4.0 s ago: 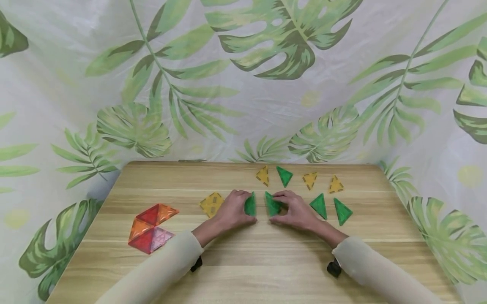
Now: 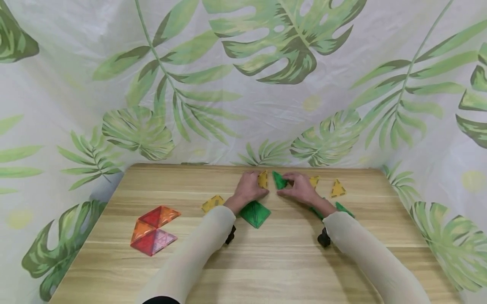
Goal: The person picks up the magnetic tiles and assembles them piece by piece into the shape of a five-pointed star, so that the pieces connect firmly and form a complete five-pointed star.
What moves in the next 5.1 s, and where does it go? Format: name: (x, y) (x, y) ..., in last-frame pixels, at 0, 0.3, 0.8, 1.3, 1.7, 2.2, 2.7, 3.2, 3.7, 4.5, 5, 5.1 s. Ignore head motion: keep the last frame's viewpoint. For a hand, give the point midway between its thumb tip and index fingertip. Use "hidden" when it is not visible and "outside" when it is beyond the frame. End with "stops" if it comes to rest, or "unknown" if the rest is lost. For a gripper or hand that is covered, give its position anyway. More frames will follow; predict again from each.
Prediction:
green triangular magnetic tile: (279, 181) (275, 182) (272, 184) stops
green triangular magnetic tile: (342, 209) (342, 209) (342, 209) (342, 209) (342, 209) (342, 209) (342, 209) (343, 221) stops
left hand: (256, 181) (254, 183) (253, 187) (254, 188) (258, 187) (290, 199) (310, 209) (314, 212) (316, 214) (316, 212) (312, 213) (311, 212)
right hand: (270, 184) (266, 185) (263, 187) (262, 188) (271, 188) (299, 195) (322, 204) (333, 215) (333, 220) stops

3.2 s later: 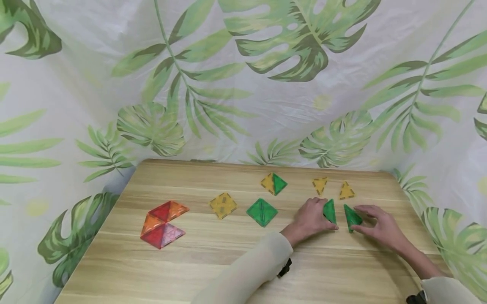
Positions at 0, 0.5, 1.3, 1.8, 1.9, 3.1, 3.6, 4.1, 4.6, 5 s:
green triangular magnetic tile: (330, 212) (329, 210) (330, 211) (327, 211) (327, 212) (296, 216) (296, 218) (297, 218) (298, 216) (298, 221)
green triangular magnetic tile: (352, 219) (352, 218) (351, 218) (350, 219) (350, 219) (314, 217) (308, 219) stops
left hand: (322, 213) (324, 215) (323, 214) (319, 214) (318, 213) (288, 219) (288, 220) (287, 221) (292, 215) (302, 200)
right hand: (342, 217) (341, 222) (341, 222) (340, 221) (339, 221) (305, 221) (297, 223) (295, 222) (305, 214) (325, 199)

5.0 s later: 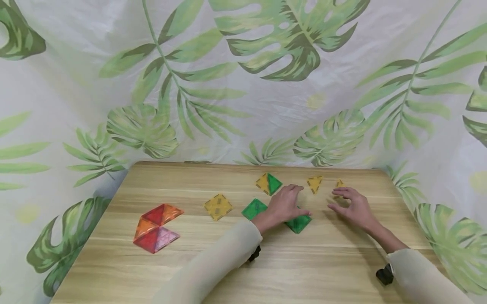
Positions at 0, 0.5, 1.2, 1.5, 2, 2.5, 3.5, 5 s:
yellow triangular magnetic tile: (314, 183) (314, 183) (315, 184) (315, 183) (315, 183) (314, 183) (302, 183) (298, 187)
yellow triangular magnetic tile: (340, 184) (340, 184) (340, 190) (340, 189) (339, 189) (339, 189) (324, 186) (307, 188)
left hand: (297, 200) (302, 190) (306, 187) (306, 186) (304, 184) (304, 185) (293, 184) (286, 196)
right hand: (320, 198) (331, 192) (328, 191) (327, 190) (326, 190) (325, 190) (313, 188) (297, 190)

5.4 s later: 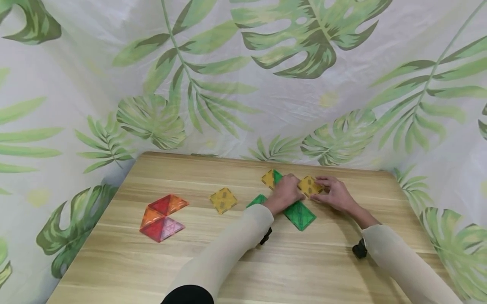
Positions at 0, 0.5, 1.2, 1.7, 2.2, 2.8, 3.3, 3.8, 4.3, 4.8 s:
red, orange and pink five-triangle tile assembly: (162, 217) (162, 217) (162, 217) (162, 217) (162, 217) (162, 217) (166, 220) (169, 225) (190, 239) (227, 249)
left hand: (292, 190) (280, 179) (238, 183) (209, 187) (186, 194) (168, 199) (167, 206) (168, 214) (182, 228) (205, 240)
right hand: (303, 188) (291, 190) (262, 208) (234, 232) (210, 248) (183, 255) (171, 255) (175, 257) (202, 262) (236, 263)

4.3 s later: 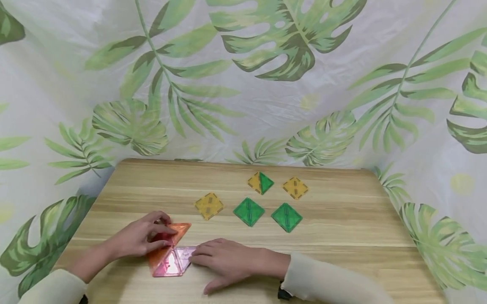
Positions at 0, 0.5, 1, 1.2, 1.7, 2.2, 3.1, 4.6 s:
red, orange and pink five-triangle tile assembly: (170, 249) (210, 257) (236, 256) (243, 255) stops
left hand: (166, 237) (190, 248) (212, 253) (219, 251) (222, 239) (223, 239) (224, 242) (222, 243)
right hand: (187, 272) (223, 270) (245, 262) (251, 257) (250, 244) (248, 241) stops

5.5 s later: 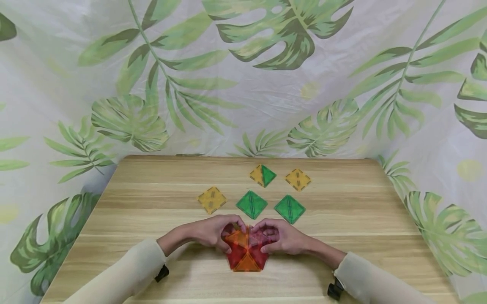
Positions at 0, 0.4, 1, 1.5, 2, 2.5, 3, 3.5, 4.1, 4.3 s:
left hand: (229, 241) (230, 240) (230, 239) (232, 241) (229, 237) (201, 204) (195, 196) stops
right hand: (248, 240) (247, 239) (247, 236) (246, 242) (243, 235) (228, 205) (217, 196) (212, 197) stops

